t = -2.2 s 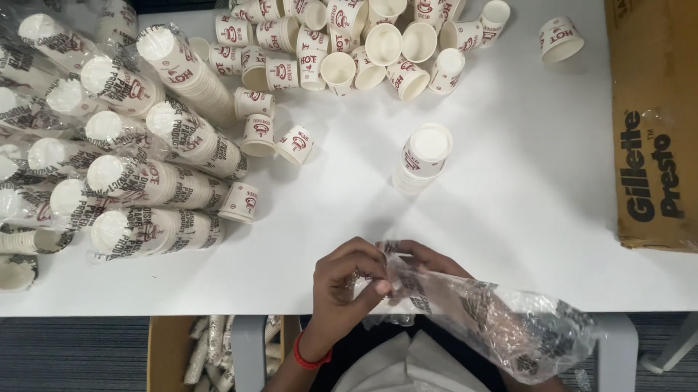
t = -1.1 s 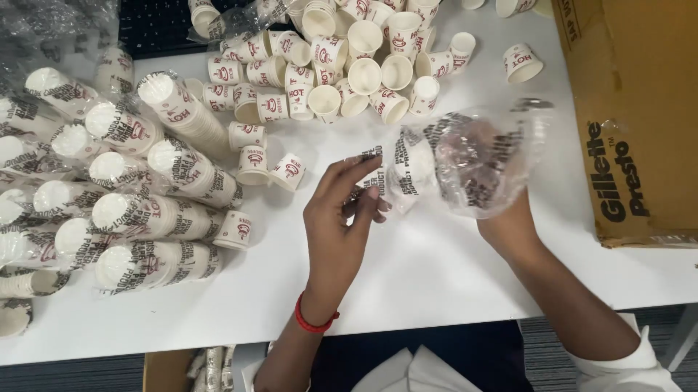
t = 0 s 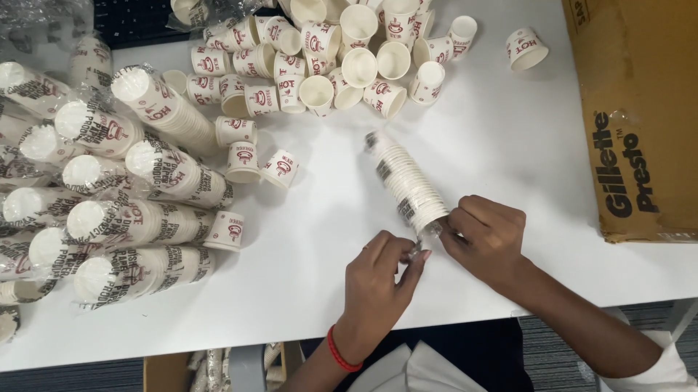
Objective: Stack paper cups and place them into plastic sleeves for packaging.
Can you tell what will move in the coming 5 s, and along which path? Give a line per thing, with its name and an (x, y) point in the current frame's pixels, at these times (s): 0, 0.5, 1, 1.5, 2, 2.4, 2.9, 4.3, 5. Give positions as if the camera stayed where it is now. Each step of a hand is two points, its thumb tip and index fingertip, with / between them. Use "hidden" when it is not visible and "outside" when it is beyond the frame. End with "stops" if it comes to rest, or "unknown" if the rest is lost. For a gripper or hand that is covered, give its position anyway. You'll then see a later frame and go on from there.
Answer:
stack of paper cups: (408, 185) (415, 224) (402, 228) (395, 224) (183, 373) outside outside stops
clear printed plastic sleeve: (408, 185) (421, 229) (402, 227) (395, 224) (181, 375) outside outside stops
sleeved stack of paper cups: hidden hidden hidden hidden hidden outside outside (132, 55) (86, 32)
left hand: (426, 253)/(411, 254) (409, 244)/(403, 235) (417, 268)/(393, 231) (409, 288)/(385, 261) (194, 343)/(246, 334) (90, 295)/(19, 310) (108, 321)/(9, 371) (193, 272)/(121, 315) (201, 290)/(183, 307)
right hand: (438, 222)/(460, 232) (458, 258)/(444, 231) (419, 244)/(413, 230) (426, 207)/(421, 210) (359, 278)/(335, 257) (357, 283)/(343, 271) (341, 300)/(319, 277) (193, 36)/(132, 2) (66, 43)/outside

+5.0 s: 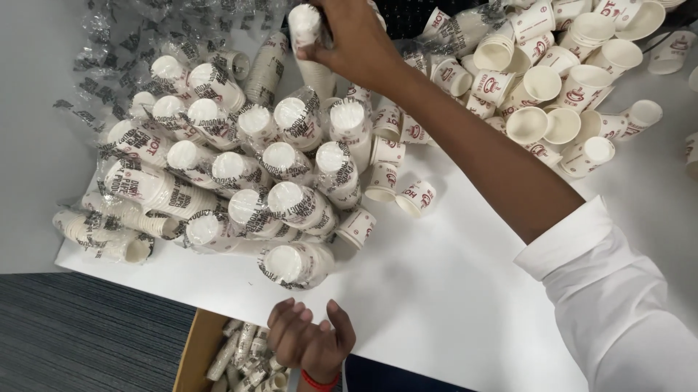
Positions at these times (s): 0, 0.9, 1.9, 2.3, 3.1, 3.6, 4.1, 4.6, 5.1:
sleeved stack of paper cups: (311, 49) (253, 70) stops
stack of paper cups: hidden hidden (489, 232) (497, 224) (517, 250) (517, 235) (517, 235) (511, 256) (543, 261)
white paper cup with red print: hidden hidden hidden (580, 209) (517, 268) (511, 292) (555, 261) (542, 260) (552, 260)
white paper cup with red print: hidden hidden (459, 186) (459, 186) (459, 186) (459, 186) (476, 209) (520, 195) (493, 189)
left hand: (326, 300)/(321, 316) (347, 298)/(351, 293) (500, 246)/(503, 208) (511, 236)/(490, 215) (508, 268)/(517, 198) (458, 198)/(474, 164) (486, 200)/(484, 186) (527, 275)/(523, 225) (485, 211)/(496, 172)
right hand: (299, 56)/(310, 8) (353, 94)/(340, 73) (533, 235)/(527, 200) (561, 207)/(586, 195) (498, 273)/(507, 227) (497, 316)/(504, 293) (554, 269)/(580, 249) (546, 265)/(553, 243) (545, 263)/(550, 243)

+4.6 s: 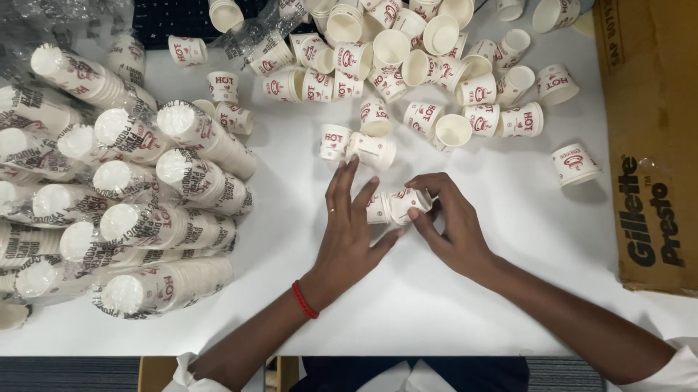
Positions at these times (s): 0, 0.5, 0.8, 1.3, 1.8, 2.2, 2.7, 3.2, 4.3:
stack of paper cups: (376, 208) (409, 206) (405, 192) (401, 199) (415, 201) (445, 163) (385, 202) (392, 214) (401, 209)
white paper cup with red print: (408, 205) (416, 203) (408, 189) (403, 195) (415, 201) (445, 163) hidden hidden hidden
white paper cup with red print: (371, 150) (348, 149) (352, 154) (365, 169) (373, 180) (390, 185) hidden hidden hidden
white paper cup with red print: (334, 143) (334, 143) (334, 143) (334, 143) (334, 143) (334, 143) (340, 155) (346, 165) hidden
white paper cup with red print: (452, 131) (452, 131) (452, 131) (452, 131) (452, 131) (452, 131) (452, 131) (449, 121) (442, 161)
left hand: (397, 221)/(376, 177) (353, 173)/(349, 133) (360, 170)/(359, 129) (383, 189)/(365, 147) (393, 199)/(379, 156) (407, 205)/(386, 150) (334, 162)/(310, 117) (345, 166)/(348, 150) (427, 226)/(408, 191)
right hand: (412, 209)/(413, 187) (411, 207)/(412, 188) (411, 191)/(406, 174) (416, 190)/(402, 178) (430, 180)/(409, 180) (449, 170)/(448, 155) (391, 220)/(375, 187) (448, 163)/(431, 133) (435, 171)/(448, 141)

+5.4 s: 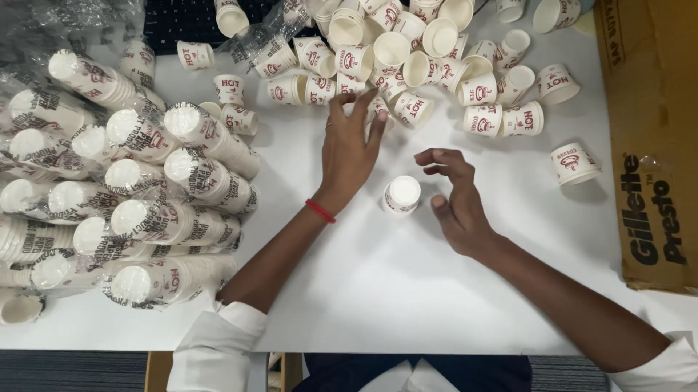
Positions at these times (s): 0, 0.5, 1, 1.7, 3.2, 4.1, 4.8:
stack of paper cups: (401, 195) (401, 195) (401, 195) (398, 185) (409, 184) stops
white paper cup with red print: (377, 111) (398, 162) hidden hidden hidden hidden hidden
white paper cup with red print: (411, 108) (411, 104) (430, 131) (398, 182) hidden hidden hidden
white paper cup with red print: (318, 90) (318, 90) (318, 90) (369, 149) hidden hidden hidden
white paper cup with red print: hidden hidden hidden hidden (492, 69) (490, 61) (456, 98)
left hand: (380, 116)/(372, 95) (405, 169)/(399, 127) (407, 193)/(396, 139) (381, 158)/(366, 119) (427, 205)/(413, 165) stops
right hand: (421, 197)/(432, 157) (412, 141)/(407, 106) (435, 142)/(454, 83) (391, 209)/(408, 179) (494, 154)/(486, 117) (441, 110)/(440, 78) (449, 109)/(467, 72)

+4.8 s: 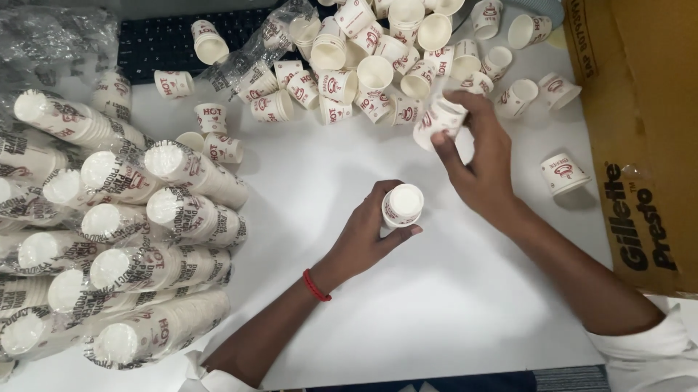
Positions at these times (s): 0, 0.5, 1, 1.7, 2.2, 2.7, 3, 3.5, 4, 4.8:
stack of paper cups: (401, 207) (393, 205) (395, 201) (395, 201) (398, 203) (402, 199) (403, 202) (416, 199) (440, 209) (440, 209)
clear printed plastic sleeve: (255, 52) (255, 52) (255, 52) (255, 52) (255, 52) (255, 52) (255, 52) (255, 52) (250, 62) (294, 117)
white paper cup with red print: (440, 123) (395, 200) hidden hidden hidden hidden hidden hidden hidden hidden
few nested paper cups: hidden (340, 90) (370, 57) (335, 155) (400, 197) hidden hidden hidden hidden hidden
few nested paper cups: (564, 173) (564, 173) (564, 173) hidden hidden (477, 171) (439, 176) (418, 190) hidden hidden
left hand: (420, 231)/(403, 189) (351, 162)/(369, 117) (373, 114)/(383, 81) (351, 159)/(320, 124) (417, 219)/(397, 180) (416, 220)/(395, 173) (421, 221)/(398, 171) (425, 230)/(405, 176) (297, 109)/(279, 98) (341, 192)/(311, 167)
right hand: (434, 135)/(448, 100) (388, 226)/(397, 192) (431, 182)/(424, 137) (517, 158)/(526, 135) (507, 185)/(509, 151) (468, 182)/(476, 157) (427, 196)/(459, 166) (437, 183)/(424, 148) (425, 189)/(417, 154) (464, 186)/(465, 181)

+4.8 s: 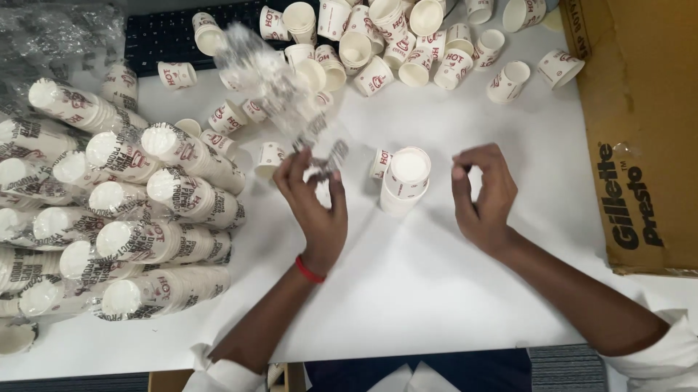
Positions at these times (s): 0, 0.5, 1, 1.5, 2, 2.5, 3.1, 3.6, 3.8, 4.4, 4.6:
stack of paper cups: (405, 181) (405, 181) (405, 181) (405, 181) (405, 181) (405, 181) (405, 181) (405, 181) (405, 181) (410, 199) (410, 195)
clear printed plastic sleeve: (278, 96) (304, 214) (339, 305) (428, 334) (404, 322) (396, 321) (514, 313) (574, 283) (548, 291) (415, 191) (415, 189)
left hand: (333, 174)/(303, 149) (368, 259)/(339, 249) (357, 302)/(355, 253) (398, 268)/(389, 256) (381, 253)/(381, 253) (396, 238)/(413, 230) (418, 201)/(433, 162) (426, 197)/(445, 155) (413, 183)/(429, 138) (380, 226)/(394, 199) (390, 239)/(395, 201)
right hand: (453, 166)/(452, 161) (397, 253)/(383, 240) (402, 267)/(391, 263) (404, 265)/(396, 247) (417, 243)/(423, 249) (457, 263)/(452, 255) (465, 194)/(459, 168) (468, 177)/(470, 162) (461, 158)/(456, 147) (433, 214)/(419, 196) (430, 230)/(416, 204)

